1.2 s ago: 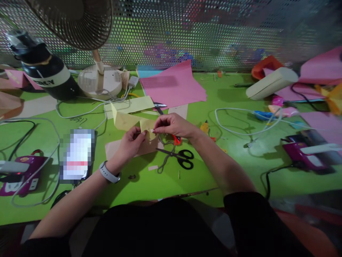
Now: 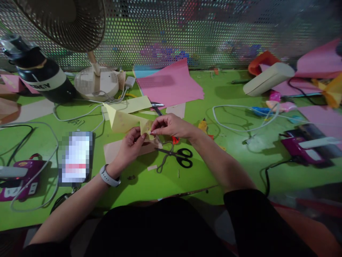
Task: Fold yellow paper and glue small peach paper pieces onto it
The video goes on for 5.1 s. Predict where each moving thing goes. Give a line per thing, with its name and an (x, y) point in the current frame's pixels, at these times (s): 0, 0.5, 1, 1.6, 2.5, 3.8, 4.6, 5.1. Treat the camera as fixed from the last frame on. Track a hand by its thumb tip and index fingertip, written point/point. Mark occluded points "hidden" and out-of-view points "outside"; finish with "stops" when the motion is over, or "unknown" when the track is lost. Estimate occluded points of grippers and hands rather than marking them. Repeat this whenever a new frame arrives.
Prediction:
folded yellow paper glasses: (131, 123) (132, 122) (133, 123) (134, 124) (126, 129) (166, 94) (167, 70) (160, 66)
left hand: (149, 134)/(149, 133) (149, 135)/(149, 133) (150, 135)/(148, 132) (147, 134)/(146, 130) (143, 131)/(142, 132) (137, 128)/(139, 124) (133, 148)/(135, 144) (133, 148)/(135, 144)
right hand: (152, 135)/(152, 133) (152, 135)/(153, 132) (151, 134)/(153, 131) (150, 122)/(154, 119) (143, 131)/(146, 132) (182, 89)/(184, 91) (180, 67)/(182, 69) (177, 64)/(178, 61)

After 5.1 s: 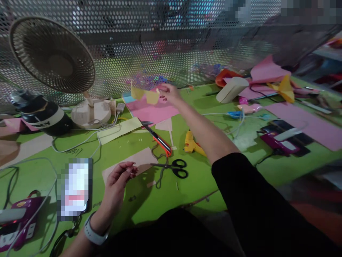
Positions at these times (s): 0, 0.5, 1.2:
folded yellow paper glasses: (145, 94) (139, 110) (139, 110)
yellow hot glue gun: (193, 146) (193, 146) (186, 147)
left hand: (131, 169)/(133, 164) (134, 173)/(136, 169) (153, 194)/(158, 189)
right hand: (159, 90)/(159, 88) (194, 140)/(193, 137) (189, 155)/(192, 153)

